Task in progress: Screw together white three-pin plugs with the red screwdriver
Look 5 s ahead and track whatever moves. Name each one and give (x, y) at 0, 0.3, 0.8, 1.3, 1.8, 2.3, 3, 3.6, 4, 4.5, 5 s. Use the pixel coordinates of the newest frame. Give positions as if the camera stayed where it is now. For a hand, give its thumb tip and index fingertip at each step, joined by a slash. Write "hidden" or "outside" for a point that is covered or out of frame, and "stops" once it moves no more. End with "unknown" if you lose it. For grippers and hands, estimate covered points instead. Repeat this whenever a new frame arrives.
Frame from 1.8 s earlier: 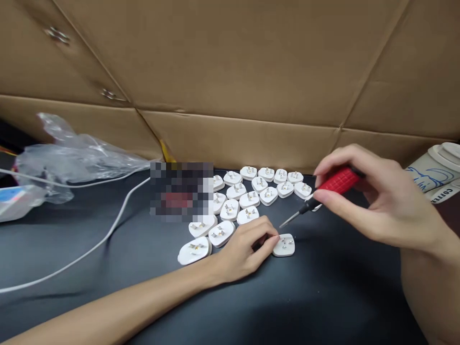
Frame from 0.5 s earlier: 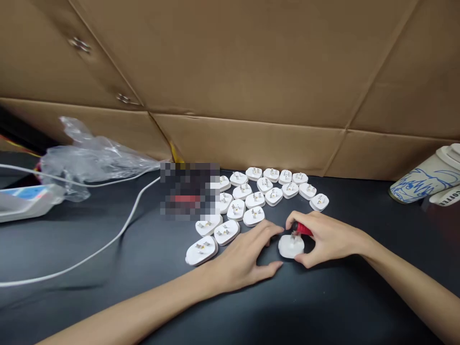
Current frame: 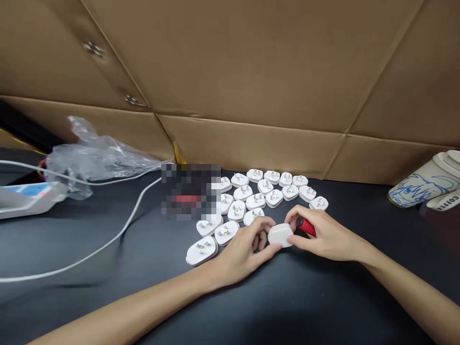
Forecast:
red screwdriver: (307, 227) (308, 227) (304, 235) (326, 218) (310, 231) (308, 235) (337, 205) (302, 206) (302, 205) (303, 212) (304, 224)
white plug base with brass pins: (281, 240) (283, 239) (282, 245) (280, 240) (281, 242) (281, 240) (279, 244) (280, 248) stops
white plug cover: (280, 234) (282, 235) (282, 242) (300, 220) (298, 250) stops
left hand: (279, 243)/(278, 231) (278, 249)/(280, 232) (280, 254)/(280, 239) (279, 249)/(281, 236) (280, 252)/(282, 238) (280, 253)/(281, 236) (280, 254)/(286, 239) (281, 257)/(284, 243) (281, 258)/(284, 243) (282, 258)/(285, 241) (282, 262)/(287, 246)
right hand: (288, 240)/(289, 229) (291, 234)/(291, 230) (289, 256)/(284, 241) (306, 224)/(306, 228) (298, 240)/(297, 238) (292, 255)/(288, 241) (328, 201)/(323, 211) (301, 196)/(298, 201) (302, 198)/(298, 200) (304, 210)/(300, 208) (304, 231)/(298, 223)

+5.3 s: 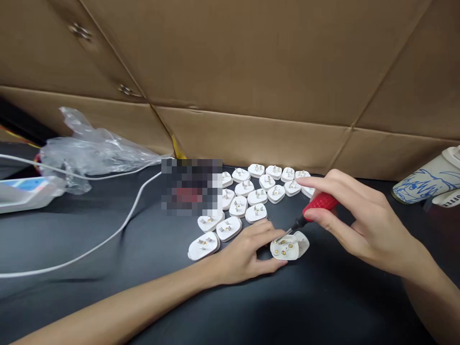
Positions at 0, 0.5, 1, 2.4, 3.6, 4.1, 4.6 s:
red screwdriver: (312, 211) (313, 209) (317, 218) (322, 230) (320, 221) (317, 229) (315, 225)
right hand: (310, 217)/(297, 190) (314, 202)/(304, 192) (322, 214)/(319, 219) (326, 226)/(324, 233) (321, 218)/(323, 226) (335, 234)/(319, 247) (313, 225)/(318, 231)

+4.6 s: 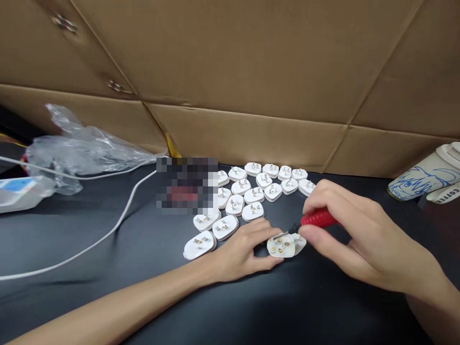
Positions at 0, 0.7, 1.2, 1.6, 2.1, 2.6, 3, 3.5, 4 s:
red screwdriver: (309, 222) (312, 222) (319, 243) (315, 225) (316, 218) (315, 230) (317, 228) (319, 229) (318, 221)
right hand: (307, 222)/(311, 228) (315, 224)/(312, 232) (315, 249)/(315, 257) (321, 226)/(316, 234) (314, 210)/(315, 213) (315, 235)/(311, 251) (315, 222)/(310, 224) (321, 227)/(312, 215) (302, 230)/(306, 209)

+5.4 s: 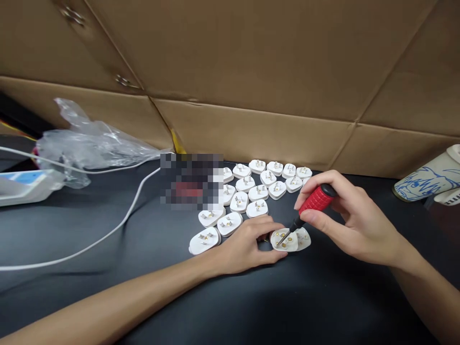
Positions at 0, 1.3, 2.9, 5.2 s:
red screwdriver: (310, 207) (321, 232) (322, 221) (322, 228)
right hand: (302, 218)/(303, 197) (325, 234)/(319, 247) (315, 214)/(318, 221) (316, 233)/(314, 240)

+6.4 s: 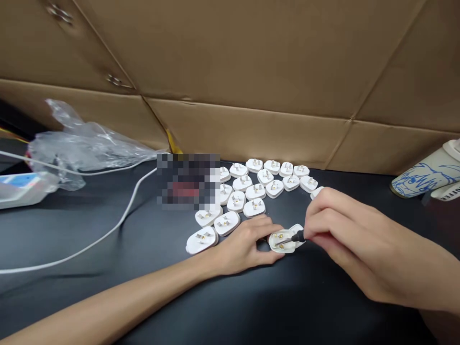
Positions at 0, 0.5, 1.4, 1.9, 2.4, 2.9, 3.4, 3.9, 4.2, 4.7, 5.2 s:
red screwdriver: (306, 235) (319, 249) (315, 236) (304, 241) (317, 227) (320, 231) (316, 223) (335, 198) (295, 239) (289, 248) (289, 247)
right hand: (319, 236)/(313, 252) (328, 251)/(316, 275) (320, 246)/(316, 260) (321, 241)/(316, 255) (317, 239)/(314, 236) (320, 235)/(304, 233) (309, 234)/(302, 217) (321, 207)/(309, 190) (287, 241)/(290, 249) (289, 242)/(286, 253) (288, 243)/(287, 252)

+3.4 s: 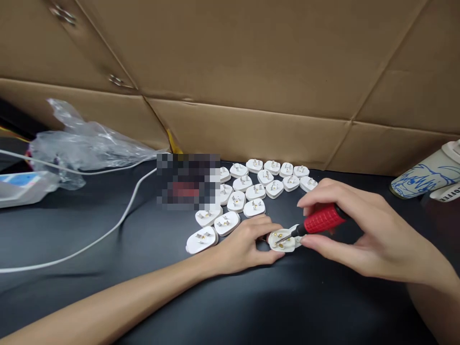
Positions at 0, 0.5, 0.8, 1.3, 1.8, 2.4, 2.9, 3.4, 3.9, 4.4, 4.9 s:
red screwdriver: (316, 222) (335, 198) (295, 239) (289, 248) (289, 247) (288, 247) (290, 243) (298, 229) (288, 233) (306, 222) (325, 207)
left hand: (283, 252)/(286, 240) (283, 251)/(286, 237) (281, 248)/(276, 248) (280, 250)/(271, 250) (281, 251)/(273, 250) (279, 250)/(272, 250) (281, 251)/(277, 248) (282, 251)/(274, 247) (278, 249)/(267, 248) (280, 252)/(283, 240) (283, 253)/(288, 236)
right hand: (309, 234)/(302, 216) (321, 207)/(309, 189) (287, 242)/(290, 249) (289, 243)/(286, 253) (288, 243)/(287, 252) (286, 245)/(287, 252) (289, 244)/(292, 251) (280, 235)/(289, 239) (279, 239)/(284, 243) (292, 228)/(292, 232) (308, 194)/(319, 213)

